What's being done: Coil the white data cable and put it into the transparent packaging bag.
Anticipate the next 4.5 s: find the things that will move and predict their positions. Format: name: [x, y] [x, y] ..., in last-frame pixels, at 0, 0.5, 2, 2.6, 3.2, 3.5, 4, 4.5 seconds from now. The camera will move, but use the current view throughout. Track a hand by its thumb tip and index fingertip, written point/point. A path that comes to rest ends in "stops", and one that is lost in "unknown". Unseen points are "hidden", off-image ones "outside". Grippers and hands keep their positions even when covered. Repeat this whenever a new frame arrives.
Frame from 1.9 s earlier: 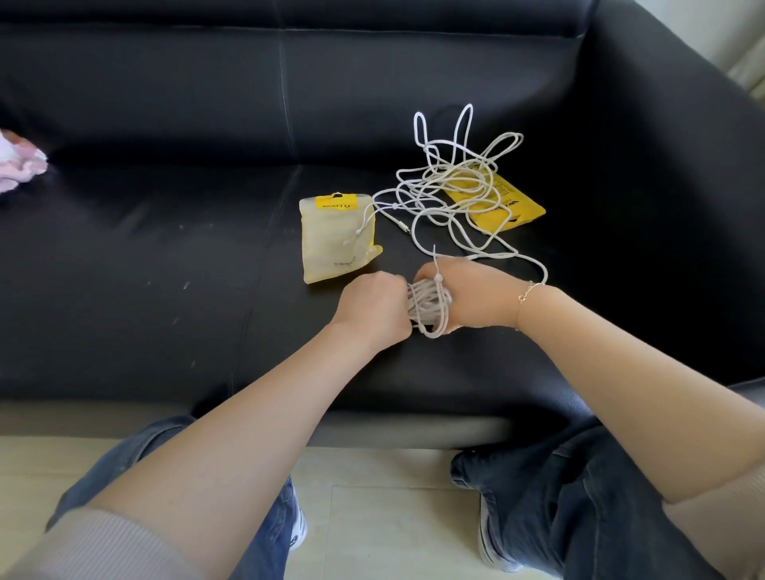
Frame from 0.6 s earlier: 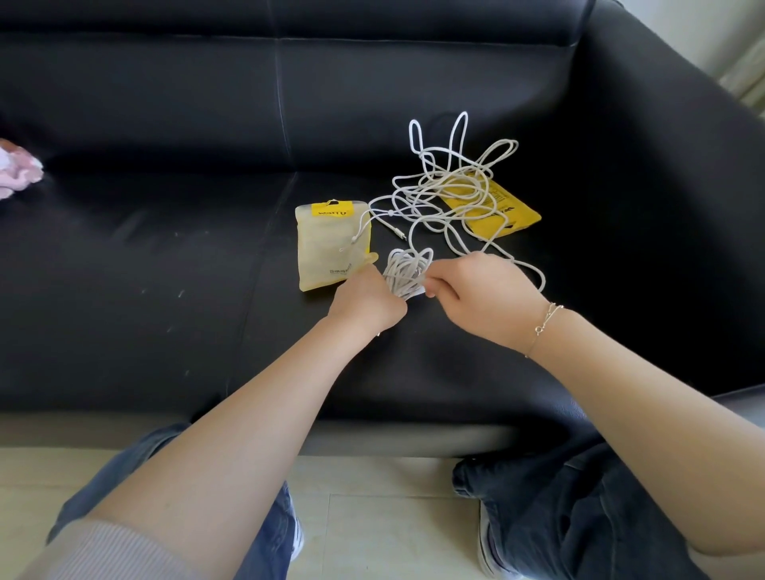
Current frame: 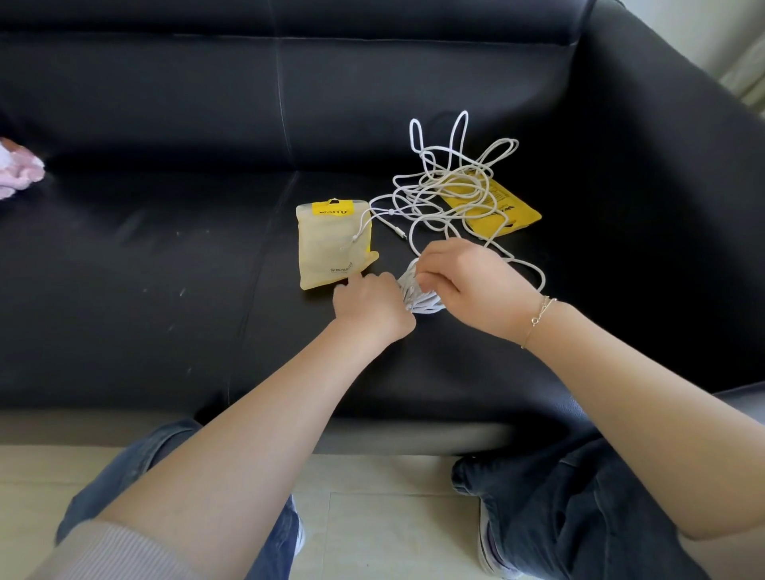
coiled white data cable: [417, 295] [415, 294] [419, 294] [412, 291] [417, 292] [419, 289] [422, 305] [406, 244]
left hand: [398, 304]/[382, 285] [419, 289]/[411, 279] [415, 293]/[411, 290] [410, 300]/[399, 299] [418, 300]/[406, 300] [417, 300]/[405, 293] [404, 317]/[405, 287] [410, 272]/[408, 260]
right hand: [423, 272]/[424, 285] [424, 265]/[429, 280] [424, 257]/[434, 289] [422, 268]/[430, 299] [431, 275]/[436, 305] [441, 245]/[443, 277] [411, 230]/[416, 257] [420, 267]/[419, 275]

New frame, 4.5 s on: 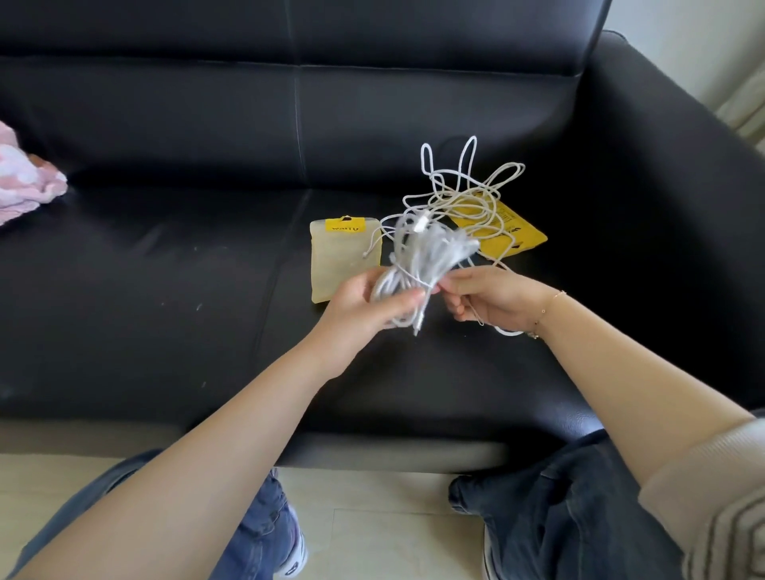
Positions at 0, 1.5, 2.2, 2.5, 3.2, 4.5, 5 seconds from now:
coiled white data cable: [418, 265] [445, 252] [448, 245] [462, 227] [453, 259] stops
transparent packaging bag with yellow label: [343, 257] [351, 266] [318, 356] [325, 335] [320, 336] [343, 354] [375, 380]
left hand: [422, 293]/[420, 282] [353, 309]/[355, 323] [390, 338]/[334, 261] [397, 335]/[362, 245] [402, 358]/[365, 264] [369, 338]/[389, 304] [382, 310]/[376, 307]
right hand: [431, 288]/[430, 295] [439, 242]/[448, 244] [445, 247]/[450, 244] [458, 227]/[462, 221] [453, 256]/[458, 247] [452, 260]/[456, 255] [450, 256]/[453, 249]

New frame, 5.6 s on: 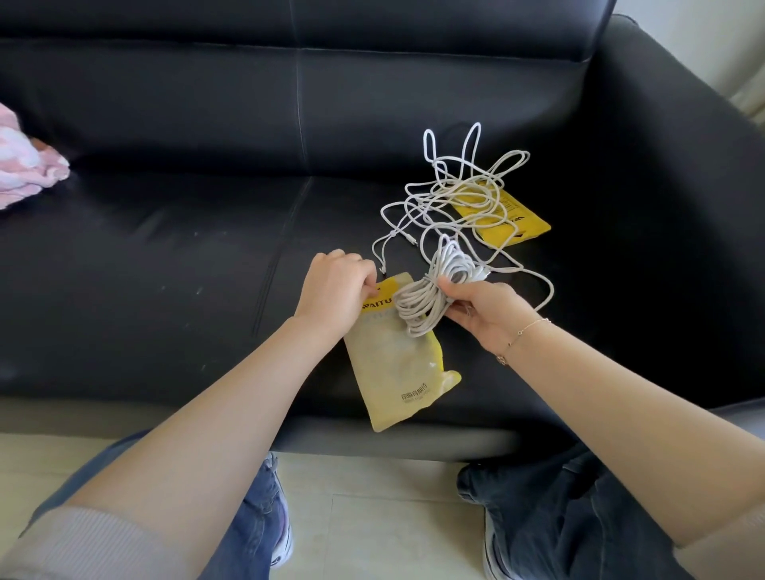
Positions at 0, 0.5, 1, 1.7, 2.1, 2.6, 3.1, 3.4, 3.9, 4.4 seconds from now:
coiled white data cable: [439, 285] [441, 279] [486, 177] [447, 168] [448, 174] [454, 173] [447, 213] [450, 235] [439, 253] [440, 245]
transparent packaging bag with yellow label: [397, 353] [408, 352] [404, 335] [411, 271] [416, 276] [426, 281] [421, 300] [413, 305] [396, 339] [391, 331]
left hand: [376, 283]/[368, 288] [362, 303]/[348, 311] [387, 273]/[391, 284] [399, 247]/[402, 252] [412, 258]/[418, 253] [423, 263]/[429, 264] [427, 287]/[432, 284] [426, 306]/[427, 303] [422, 291]/[424, 293] [417, 257]/[412, 278]
right hand: [434, 281]/[441, 278] [440, 275]/[439, 271] [503, 177]/[485, 166] [456, 176]/[456, 140] [453, 196]/[460, 134] [462, 183]/[458, 166] [458, 235]/[452, 188] [459, 251]/[447, 210] [440, 262]/[427, 252] [442, 254]/[438, 232]

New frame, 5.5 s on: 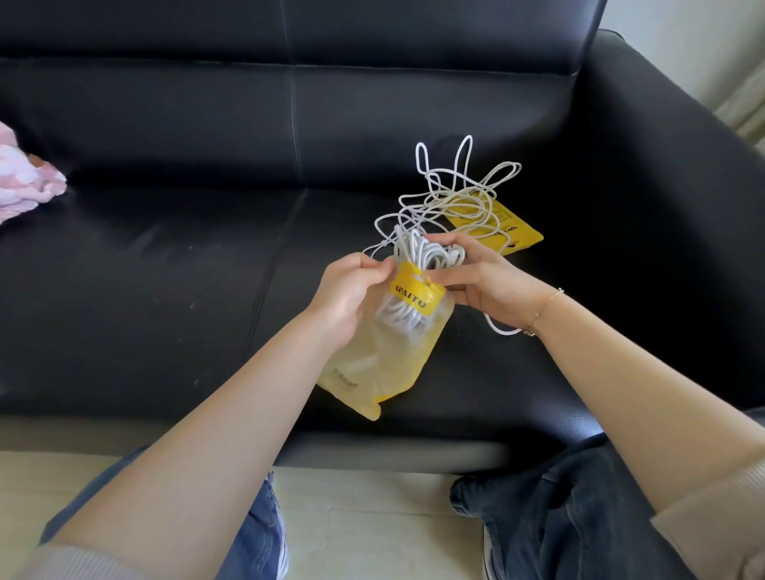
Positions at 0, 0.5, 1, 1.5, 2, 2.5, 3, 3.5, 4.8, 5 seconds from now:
coiled white data cable: [415, 273] [405, 280] [423, 216] [400, 193] [389, 233] [395, 259] [410, 276] [411, 284] [411, 310] [412, 320]
transparent packaging bag with yellow label: [386, 340] [384, 320] [413, 277] [400, 251] [403, 271] [401, 264] [405, 263] [404, 268] [407, 297] [411, 308]
left hand: [393, 264]/[384, 274] [390, 247]/[391, 255] [384, 191]/[401, 198] [371, 179]/[380, 182] [383, 192]/[392, 200] [384, 229]/[375, 208] [372, 246]/[373, 224] [369, 263]/[376, 233] [381, 260]/[378, 258] [378, 262]/[376, 264]
right hand: [425, 278]/[420, 243] [427, 260]/[425, 245] [451, 194]/[461, 161] [445, 195]/[440, 193] [431, 211]/[424, 212] [425, 208]/[420, 209] [432, 207]/[427, 205] [429, 214]/[422, 211] [393, 248]/[395, 239] [394, 268]/[400, 248]

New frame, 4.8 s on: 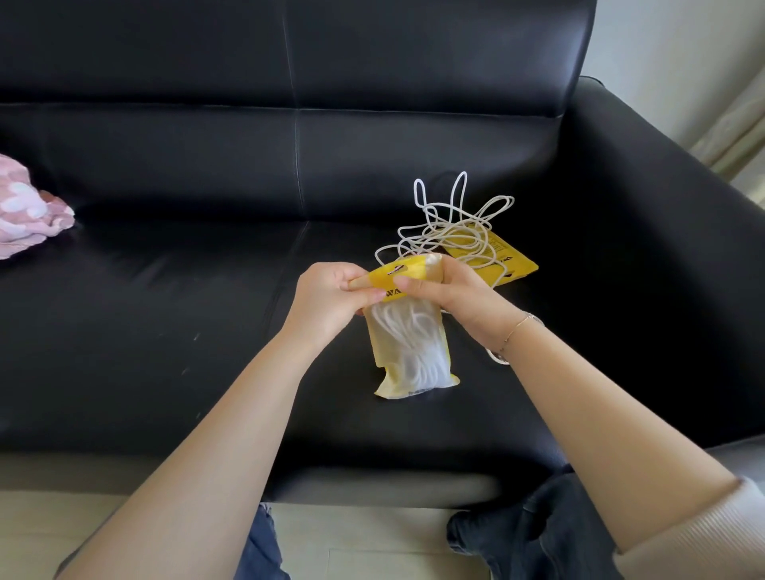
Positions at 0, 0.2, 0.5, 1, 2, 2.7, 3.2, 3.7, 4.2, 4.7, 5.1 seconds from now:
coiled white data cable: [412, 342] [413, 352] [404, 351] [384, 351] [397, 357] [395, 359] [396, 362] [400, 358] [392, 361] [383, 366] [378, 358]
transparent packaging bag with yellow label: [409, 329] [412, 340] [402, 338] [383, 338] [394, 342] [393, 345] [394, 349] [396, 343] [388, 347] [380, 353] [377, 344]
left hand: [383, 293]/[380, 291] [380, 294]/[377, 296] [372, 280]/[369, 292] [353, 271]/[344, 296] [376, 286]/[371, 294] [374, 286]/[376, 291] [382, 294]/[383, 297] [370, 284]/[373, 289] [356, 281]/[359, 287] stops
right hand: [395, 282]/[396, 272] [395, 300]/[400, 280] [398, 298]/[408, 283] [418, 289]/[422, 293] [415, 295]/[429, 302] [406, 295]/[410, 297] [396, 299]/[399, 298] [396, 295]/[403, 296] [380, 296]/[388, 295] [368, 296]/[375, 297] [389, 295]/[393, 298]

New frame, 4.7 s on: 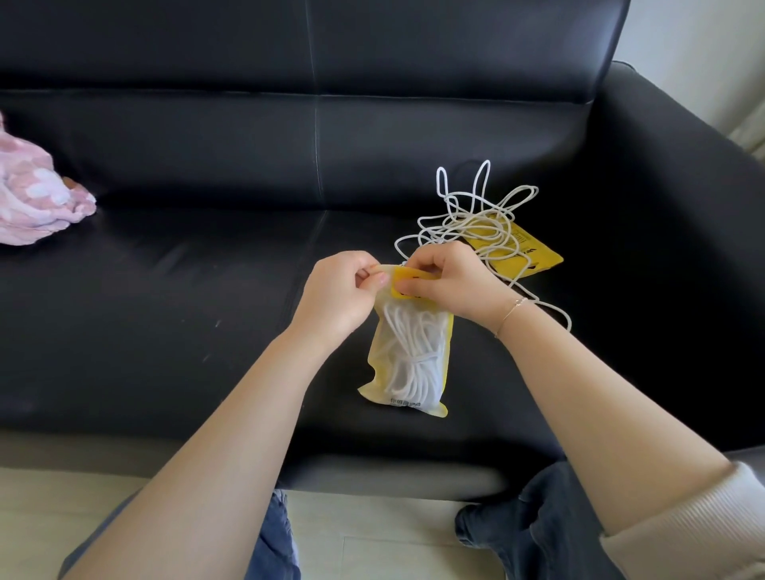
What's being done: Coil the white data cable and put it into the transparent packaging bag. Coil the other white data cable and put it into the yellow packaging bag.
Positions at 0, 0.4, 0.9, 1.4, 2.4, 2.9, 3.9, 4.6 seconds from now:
coiled white data cable: [412, 354] [406, 347] [412, 341] [384, 302] [330, 296] [253, 280] [262, 282] [262, 282]
transparent packaging bag with yellow label: [409, 341] [405, 332] [409, 327] [382, 287] [321, 302] [261, 275] stops
thin white cable tie cord: hidden hidden hidden hidden [387, 289] [390, 279] [351, 269] [339, 268]
left hand: [381, 270]/[384, 278] [379, 266]/[379, 279] [393, 265]/[399, 269] [378, 231]/[378, 249] [344, 303]/[329, 265] [287, 278]/[278, 237] [374, 269]/[370, 256] [399, 300]/[392, 284]
right hand: [394, 284]/[401, 285] [415, 284]/[420, 287] [430, 279]/[435, 284] [420, 252]/[419, 270] [396, 277]/[391, 267] [464, 258]/[449, 259] [512, 346]/[525, 344] [478, 297]/[474, 285]

